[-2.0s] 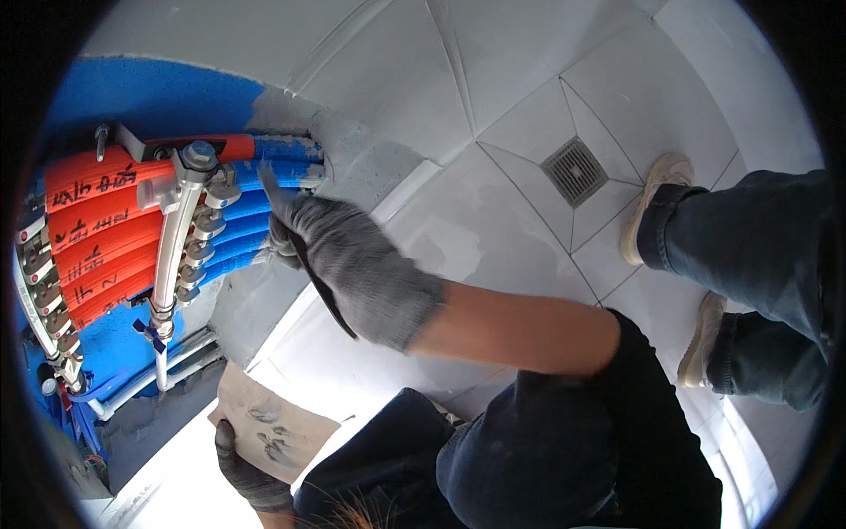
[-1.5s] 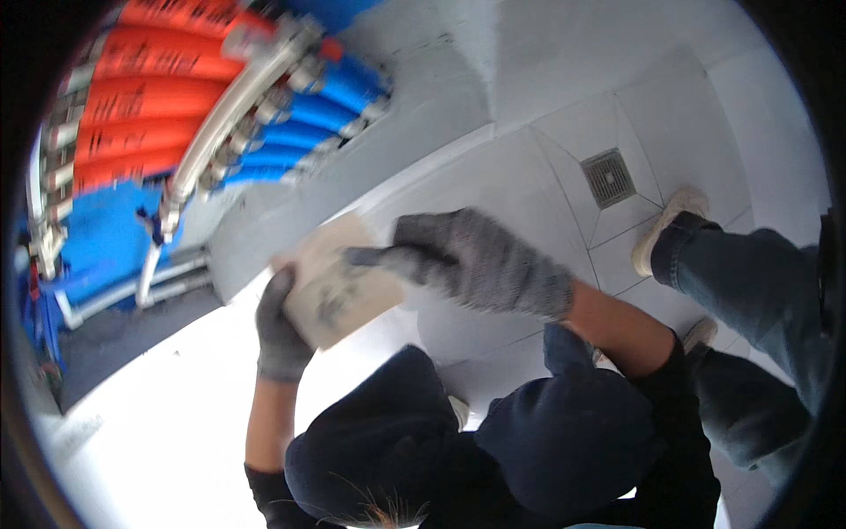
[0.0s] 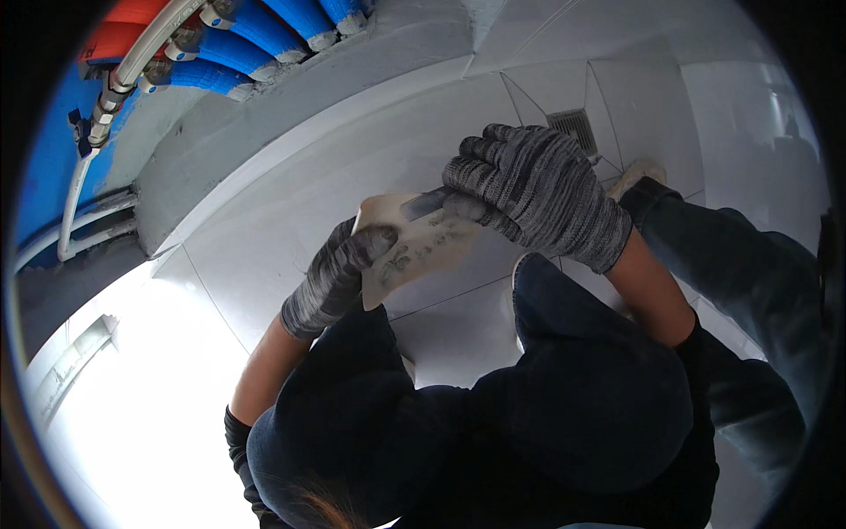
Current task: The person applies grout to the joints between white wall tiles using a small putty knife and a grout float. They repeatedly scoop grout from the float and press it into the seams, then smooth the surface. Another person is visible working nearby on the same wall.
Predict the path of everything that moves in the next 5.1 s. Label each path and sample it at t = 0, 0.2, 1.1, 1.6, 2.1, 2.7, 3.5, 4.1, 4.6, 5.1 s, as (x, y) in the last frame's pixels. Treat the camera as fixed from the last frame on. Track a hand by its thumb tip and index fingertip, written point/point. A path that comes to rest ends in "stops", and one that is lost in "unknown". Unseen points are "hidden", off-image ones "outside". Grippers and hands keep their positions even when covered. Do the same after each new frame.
narrow metal putty knife: (447, 197) (492, 140) outside outside outside outside outside outside outside outside
beige grout-smeared card: (414, 246) (401, 242) (409, 189) (406, 184) (404, 184) (405, 180) (406, 176) (411, 173) (406, 173) (404, 171)
left hand: (374, 240)/(403, 222) (381, 257)/(397, 209) (380, 150)/(397, 154) (377, 145)/(396, 150) (370, 149)/(392, 154) (370, 142)/(389, 147) (373, 137)/(391, 144) (377, 132)/(396, 141) (367, 134)/(388, 137) (370, 128)/(389, 138)
right hand: (471, 207)/(456, 166) (489, 154)/(489, 127) outside outside outside unknown

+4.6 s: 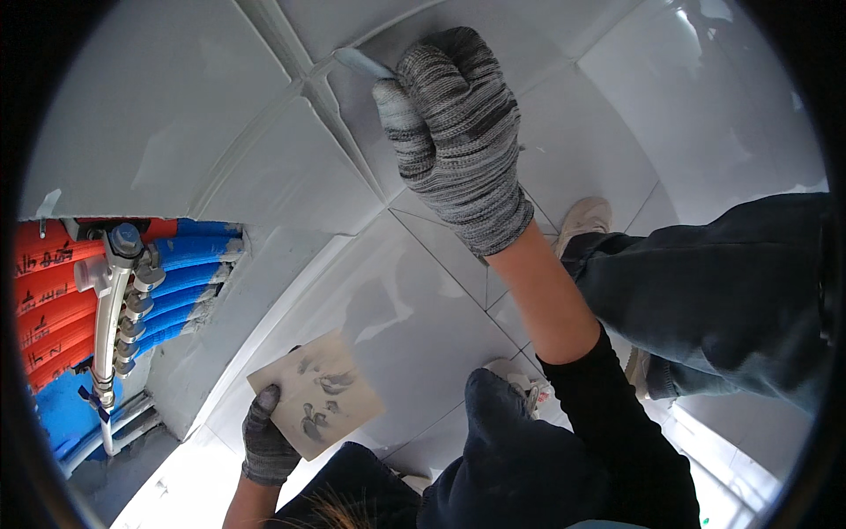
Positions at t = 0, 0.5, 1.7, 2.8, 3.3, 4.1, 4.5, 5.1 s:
narrow metal putty knife: (383, 74) (420, 52) (501, 11) outside outside outside (498, 153) (352, 412)
beige grout-smeared card: (317, 394) (313, 397) (340, 379) (368, 344) (372, 327) (428, 288) (371, 315) (325, 438)
left hand: (269, 393)/(298, 359) (267, 394)/(299, 361) (289, 359)/(330, 344) (317, 309)/(359, 305) (330, 296)/(365, 293) (382, 256)/(415, 255) (317, 291)/(364, 280) (273, 430)/(316, 403)
right hand: (370, 93)/(396, 76) (400, 70)/(426, 60) (485, 23)/(503, 20) outside outside outside/(639, 10) (504, 154)/(491, 158) (346, 422)/(345, 404)

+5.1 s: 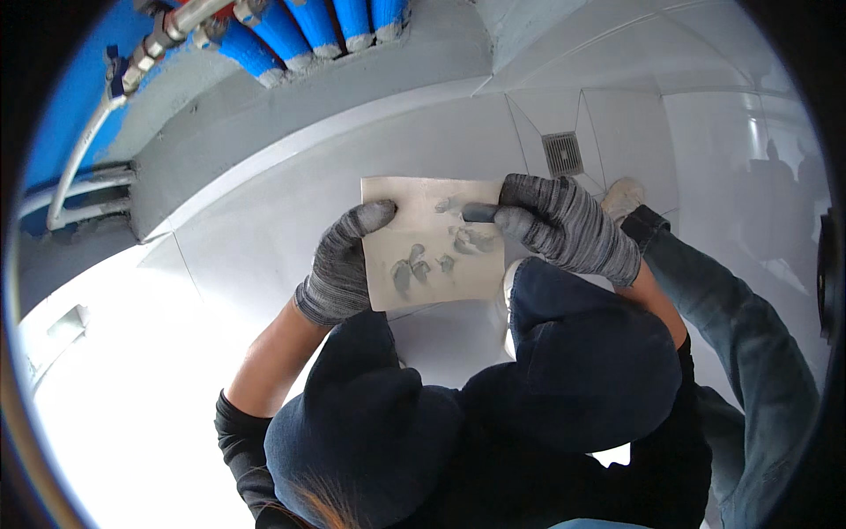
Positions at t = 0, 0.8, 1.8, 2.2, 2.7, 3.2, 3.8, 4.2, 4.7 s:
narrow metal putty knife: (500, 214) (493, 171) (450, 197) (438, 202) (449, 147) (428, 188) (525, 133) (564, 139) (560, 139)
beige grout-smeared card: (432, 242) (428, 250) (442, 251) (437, 235) (434, 241) (430, 228) (424, 234) (426, 219) (423, 213)
left hand: (382, 203)/(428, 204) (383, 223)/(429, 203) (407, 245)/(422, 220) (414, 247)/(424, 208) (404, 243)/(422, 219) (411, 240)/(420, 224) (381, 206)/(417, 197) (390, 185)/(425, 184) (397, 194)/(412, 182)
right hand: (497, 218)/(482, 209) (498, 179)/(487, 151) (468, 186)/(437, 162) (447, 199)/(431, 175) (452, 158)/(445, 130) (443, 192)/(445, 157) (520, 138)/(508, 114) (564, 136)/(548, 132) (559, 137)/(544, 140)

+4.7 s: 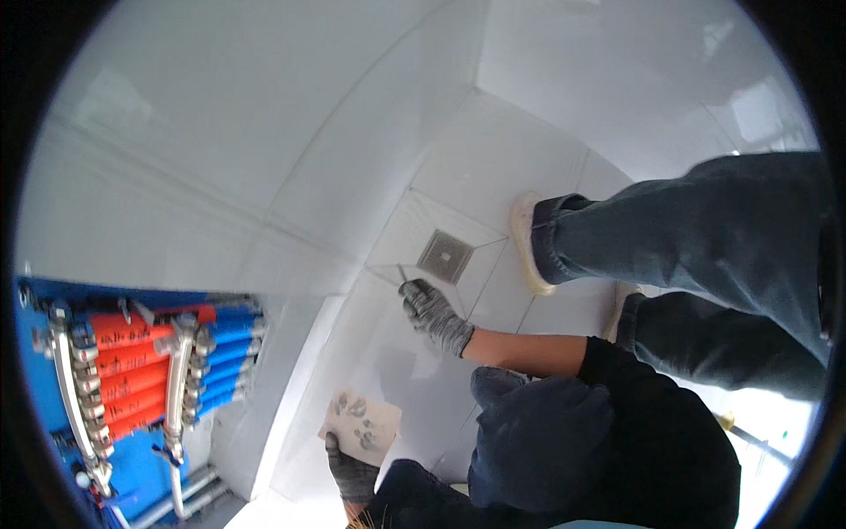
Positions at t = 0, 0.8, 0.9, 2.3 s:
narrow metal putty knife: (408, 283) (414, 284) (415, 287) (385, 312)
left hand: (329, 436)/(345, 408) (361, 462)/(364, 430) (361, 462)/(365, 431) (332, 463)/(345, 435)
right hand: (404, 285)/(400, 296) (412, 268)/(410, 277) (411, 270)/(410, 278) (388, 315)/(392, 308)

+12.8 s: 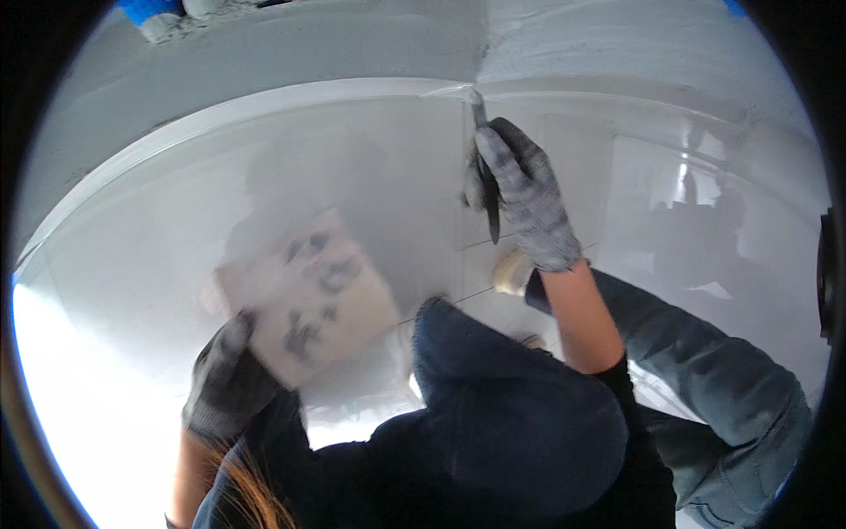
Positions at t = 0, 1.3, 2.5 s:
narrow metal putty knife: (486, 165) (352, 316) (334, 254)
beige grout-smeared card: (307, 298) (350, 334) (319, 363)
left hand: (234, 308)/(283, 289) (291, 351)/(299, 296) (278, 374)/(290, 326)
right hand: (477, 142)/(467, 163) (367, 309)/(382, 267) (341, 265)/(350, 208)

